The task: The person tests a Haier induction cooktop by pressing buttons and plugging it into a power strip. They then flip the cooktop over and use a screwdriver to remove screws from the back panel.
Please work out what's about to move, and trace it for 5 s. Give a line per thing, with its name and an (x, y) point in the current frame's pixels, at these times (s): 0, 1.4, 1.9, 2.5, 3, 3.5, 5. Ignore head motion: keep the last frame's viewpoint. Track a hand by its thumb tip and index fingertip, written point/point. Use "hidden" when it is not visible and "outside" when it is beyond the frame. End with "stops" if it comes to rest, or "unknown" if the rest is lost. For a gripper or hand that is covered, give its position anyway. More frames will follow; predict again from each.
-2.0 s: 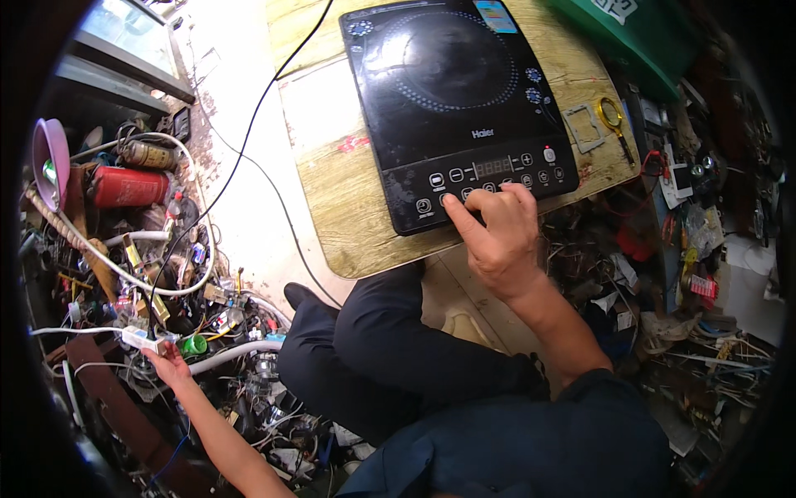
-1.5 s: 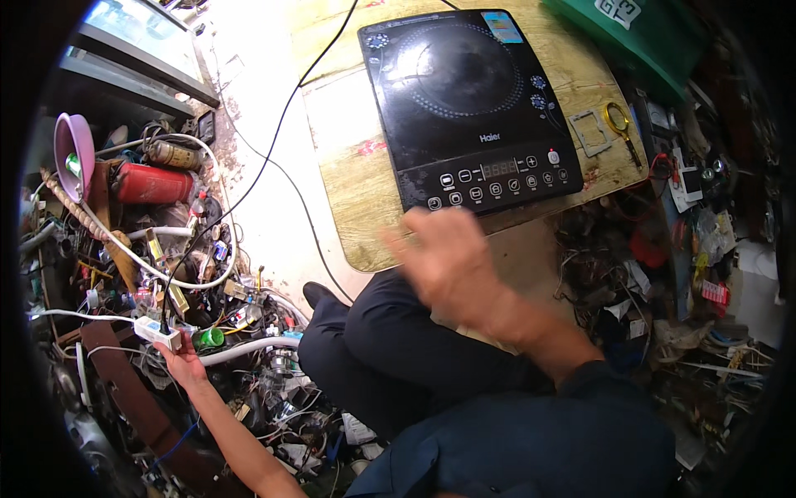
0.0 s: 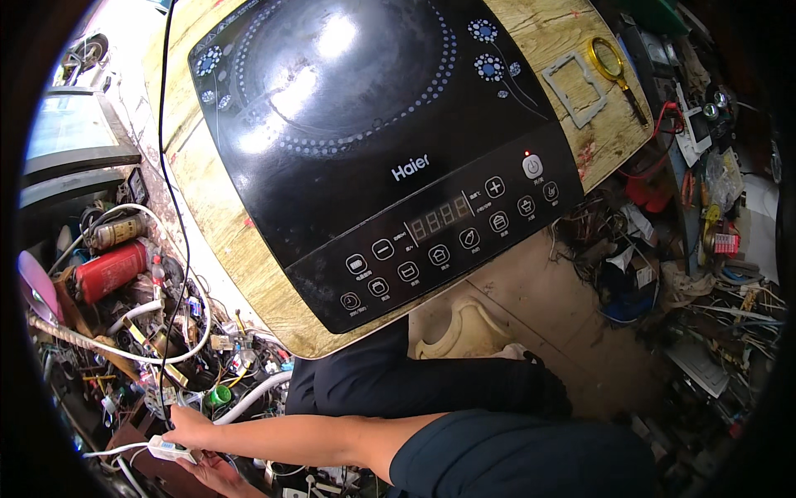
white power strip: (172, 451) (181, 457) (185, 463) (193, 428) (197, 419) (182, 441) (168, 451)
black power cord plug: (169, 427) (177, 436) (172, 415) (212, 346) (221, 363) (190, 440) (174, 448)
left hand: (175, 456)/(183, 440) (178, 461)/(189, 442) (174, 471)/(172, 446) (190, 432)/(193, 422) (194, 419)/(200, 414) (183, 455)/(182, 433) (168, 468)/(164, 435)
right hand: (167, 434)/(178, 427) (190, 449)/(193, 443) (169, 411)/(180, 411) (207, 348)/(217, 356) (210, 360)/(217, 365) (186, 437)/(185, 433) (169, 443)/(171, 444)

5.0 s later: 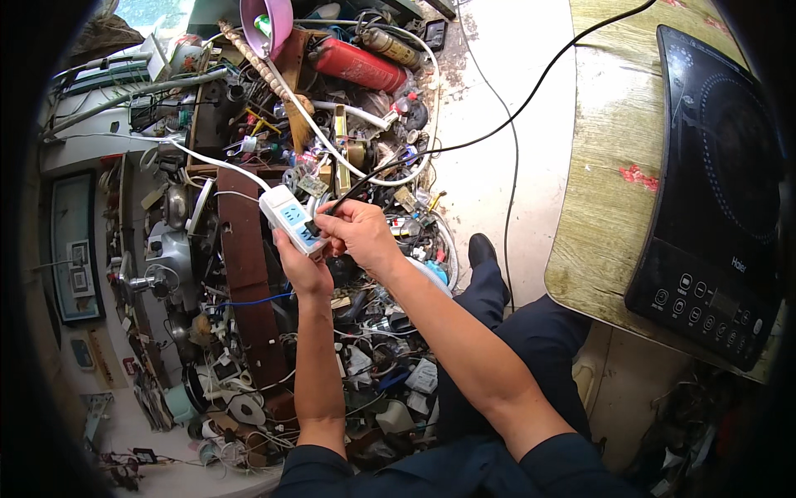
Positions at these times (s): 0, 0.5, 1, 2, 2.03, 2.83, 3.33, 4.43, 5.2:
white power strip: (294, 220) (310, 210) (296, 223) (290, 226) (290, 225) (293, 225) (306, 240) (300, 246) (241, 279)
black power cord plug: (317, 224) (330, 205) (314, 214) (313, 225) (314, 224) (289, 224) (309, 232) (308, 236) (352, 236)
left hand: (274, 231)/(307, 208) (279, 224)/(295, 207) (269, 224)/(279, 207) (278, 229)/(282, 217) (277, 229)/(282, 218) (263, 220)/(276, 211) (283, 229)/(292, 223) (284, 234)/(296, 226) (316, 241)/(319, 229)
right hand: (319, 217)/(318, 219) (323, 209)/(322, 213) (301, 231)/(309, 224) (297, 243)/(307, 238) (297, 243)/(307, 238) (327, 233)/(341, 222) (704, 323)/(750, 297) (719, 307)/(751, 298) (343, 238)/(355, 248)

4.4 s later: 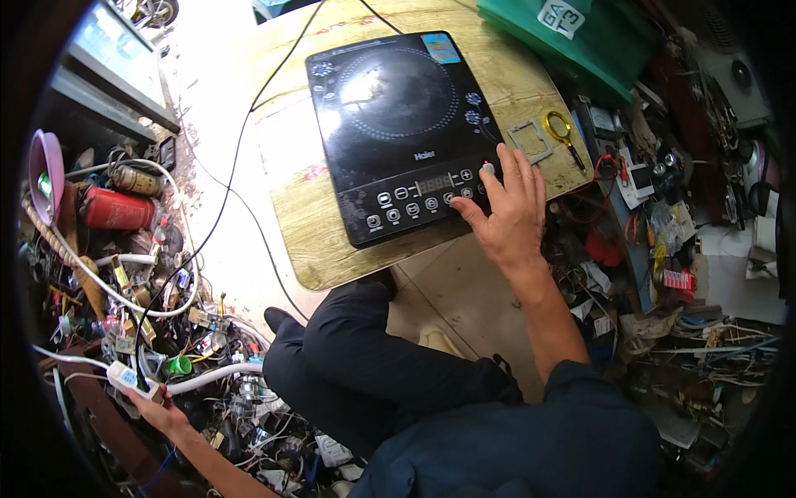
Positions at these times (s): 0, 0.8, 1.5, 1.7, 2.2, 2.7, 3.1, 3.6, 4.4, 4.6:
white power strip: (134, 382) (124, 394) (129, 389) (128, 389) (146, 419) (153, 385) (128, 341) stops
black power cord plug: (142, 382) (183, 342) (188, 338) (192, 337) (200, 316) (216, 306) (235, 293) (259, 290) (299, 284) (299, 284)
left hand: (125, 389)/(131, 380) (145, 377)/(144, 369) (152, 369)/(142, 362) (154, 368)/(141, 362) (160, 399)/(163, 394) (170, 368)/(168, 375) (178, 360)/(179, 373) (259, 362)/(263, 361) (330, 260)/(303, 233) (337, 220)/(303, 197)
right hand: (449, 204)/(479, 174) (161, 364)/(175, 370) (163, 359)/(173, 363) (166, 358)/(172, 360) (169, 319)/(179, 328) (191, 311)/(201, 320) (209, 302)/(220, 307) (268, 333)/(269, 322) (485, 168)/(483, 166) (489, 171)/(481, 164)

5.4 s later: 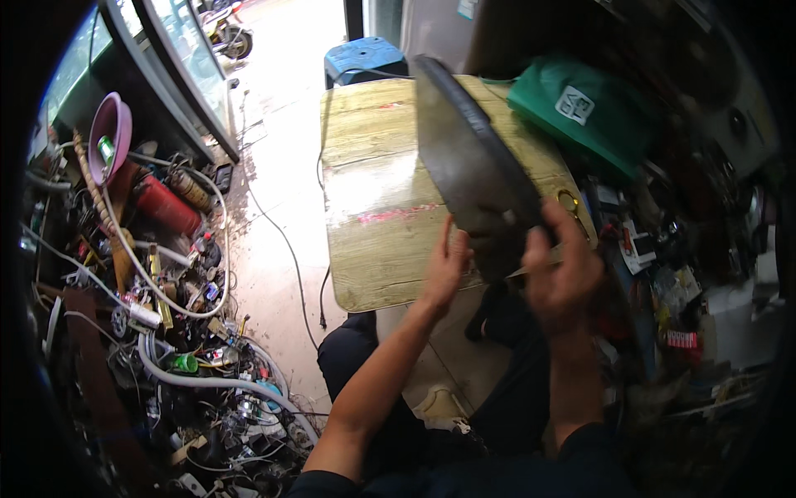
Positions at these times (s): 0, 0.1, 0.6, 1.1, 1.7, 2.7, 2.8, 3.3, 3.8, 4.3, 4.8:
black Haier induction cooktop: (479, 168) (451, 166) (388, 230) (397, 209) (408, 219) (424, 224) (426, 225) (435, 226) (440, 227) (446, 219) (446, 219)
small gray rectangular frame: (542, 214) (542, 214) (542, 214) (541, 220) (602, 225) hidden hidden hidden hidden hidden (644, 234)
left hand: (452, 230)/(443, 217) (408, 223)/(410, 206) (326, 225)/(341, 225) (338, 204)/(350, 206) (342, 205)/(358, 213) (346, 205)/(344, 239) (348, 205)/(347, 239) (353, 205)/(353, 236) (357, 207)/(351, 216) (342, 206)/(344, 200) (407, 432)/(398, 420)
right hand: (536, 232)/(546, 205) (488, 270)/(496, 245) (516, 246)/(523, 233) (534, 239)/(537, 236) (607, 231)/(615, 218) (527, 407)/(525, 402) (511, 431)/(508, 429) (511, 426)/(508, 425) (513, 424)/(510, 424) (502, 430)/(498, 431) (483, 437)/(478, 438)

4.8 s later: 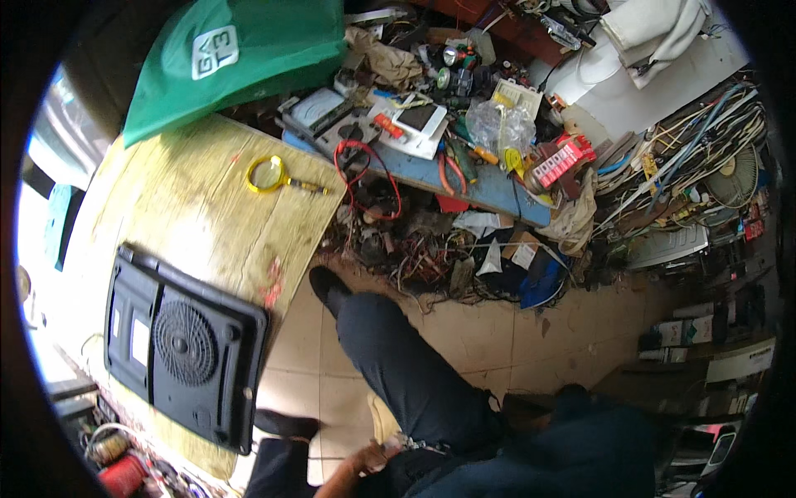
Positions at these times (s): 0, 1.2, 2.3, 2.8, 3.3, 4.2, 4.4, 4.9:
long red-handled screwdriver: hidden hidden (544, 70) (557, 138) (574, 85) hidden hidden hidden
left hand: (395, 448)/(380, 441) (344, 427)/(341, 418) (332, 420)/(332, 416) (547, 395)/(590, 388) (603, 353)/(622, 316) (464, 298)/(466, 276) (463, 301)/(466, 280) (457, 301)/(459, 287)
right hand: (450, 399)/(449, 401) (548, 85)/(548, 85) (562, 83)/(561, 79) (605, 163)/(601, 144) (593, 94)/(594, 89) (523, 76)/(523, 74) (528, 86)/(528, 87) (575, 76)/(575, 79)

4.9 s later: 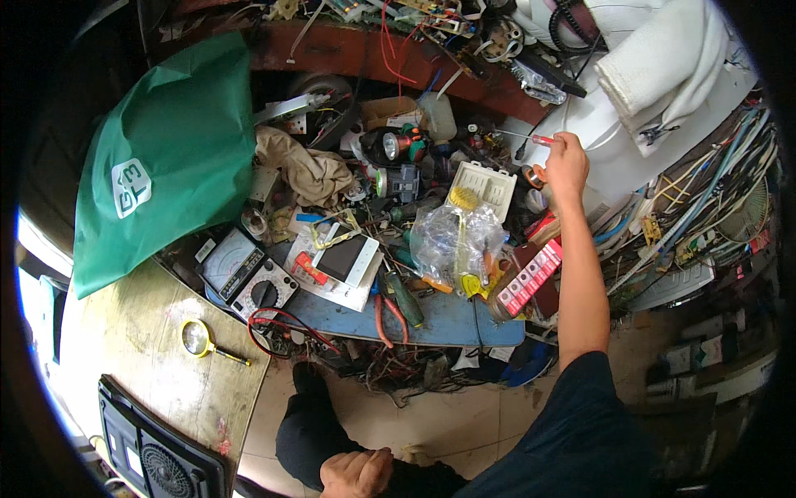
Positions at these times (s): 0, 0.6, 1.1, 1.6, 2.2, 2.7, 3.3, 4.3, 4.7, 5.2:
black Haier induction cooktop: (162, 454) (162, 454) (162, 454) (162, 454) (162, 454) (162, 454) (162, 454) (162, 454) (162, 454) (175, 464)
red-handled screwdriver: hidden hidden hidden hidden hidden hidden hidden (387, 429) (216, 483) (218, 475)
left hand: (390, 458)/(388, 452) (389, 458)/(389, 453) (377, 460)/(376, 458) (384, 460)/(383, 454) (382, 466)/(383, 453) (383, 481)/(383, 458) (379, 463)/(379, 455) (385, 488)/(379, 485) outside outside/(167, 495)
right hand: (556, 138)/(556, 138) (571, 151)/(561, 148) (511, 139)/(512, 138) (494, 148)/(500, 150) (474, 135)/(486, 130) (472, 141)/(485, 139) (503, 134)/(515, 137) (430, 408)/(411, 375) (216, 480)/(205, 469) (212, 472)/(204, 461)

